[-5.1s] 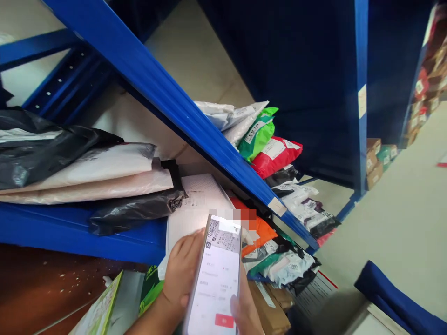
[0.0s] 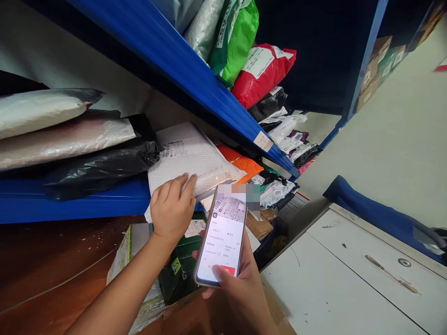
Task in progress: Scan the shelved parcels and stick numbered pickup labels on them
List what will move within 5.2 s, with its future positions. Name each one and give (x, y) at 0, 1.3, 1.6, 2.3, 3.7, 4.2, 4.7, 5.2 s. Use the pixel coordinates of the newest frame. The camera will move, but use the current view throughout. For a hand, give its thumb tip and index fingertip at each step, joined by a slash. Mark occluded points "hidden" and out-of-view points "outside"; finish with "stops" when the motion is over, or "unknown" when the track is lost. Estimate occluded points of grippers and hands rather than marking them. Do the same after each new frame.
smartphone: (222, 237) hidden (223, 198) (204, 189) (236, 206) (247, 218) (245, 221) (244, 223)
white bubble mailer: (190, 166) (174, 175) (169, 174) (161, 172) (177, 172) (183, 169) stops
left hand: (190, 192)/(195, 177) (172, 202)/(187, 194) (172, 200)/(186, 195) (178, 202)/(186, 197) (174, 203)/(187, 193) stops

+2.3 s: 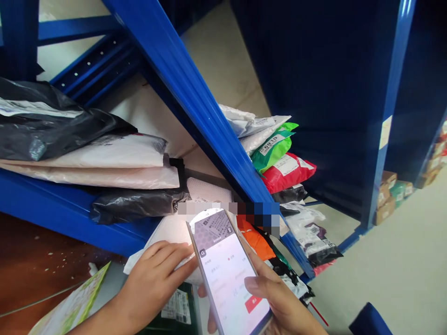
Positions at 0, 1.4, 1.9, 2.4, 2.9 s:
smartphone: (228, 272) (252, 308) (259, 331) (255, 334) outside
white bubble mailer: (183, 223) (197, 229) (203, 227) stops
right hand: (243, 281)/(216, 238) outside/(248, 263) outside/(261, 292) outside/(259, 307) outside/(255, 310)

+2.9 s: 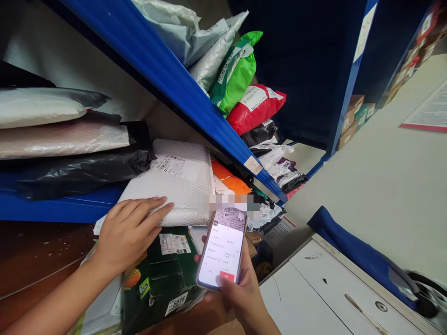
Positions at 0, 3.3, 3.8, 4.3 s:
smartphone: (223, 246) (220, 262) (203, 251) (180, 237)
white bubble mailer: (173, 182) (172, 185) (171, 184) (168, 175)
right hand: (219, 278)/(229, 230) (207, 282)/(231, 242) unknown

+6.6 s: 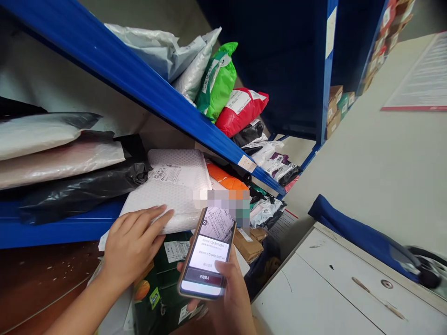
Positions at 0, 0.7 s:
smartphone: (208, 251) (214, 264)
right hand: (213, 257)/(211, 230) (212, 279)/(221, 243)

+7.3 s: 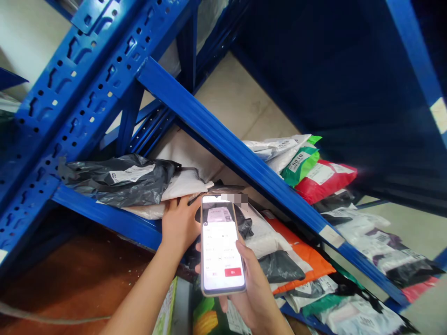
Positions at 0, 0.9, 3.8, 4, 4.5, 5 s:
smartphone: (221, 245) (223, 248) hidden hidden hidden (262, 273)
pale pink padded mailer: (150, 210) (153, 210) (160, 207) (174, 208) (176, 208) (175, 190)
left hand: (197, 211)/(203, 194) (197, 211)/(205, 194) (204, 216)/(205, 205) (199, 221)/(209, 214) (189, 226)/(197, 215) (198, 220)/(194, 228)
right hand: (233, 237)/(221, 221) (231, 248)/(222, 225) unknown

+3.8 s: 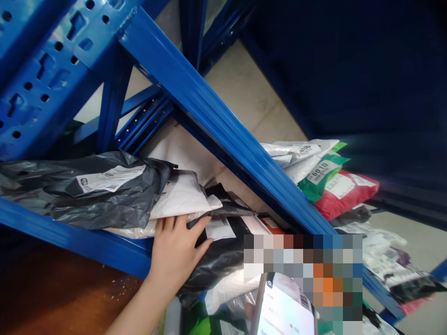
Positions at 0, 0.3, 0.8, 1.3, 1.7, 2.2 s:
smartphone: hidden hidden hidden (283, 325) (243, 259) (233, 253)
pale pink padded mailer: (147, 228) (167, 230) (169, 226) (169, 205) stops
left hand: (204, 233)/(205, 219) (198, 239)/(210, 230) (185, 246)/(194, 229) (197, 240)/(191, 249) (192, 244)/(190, 247) (193, 243)/(190, 246)

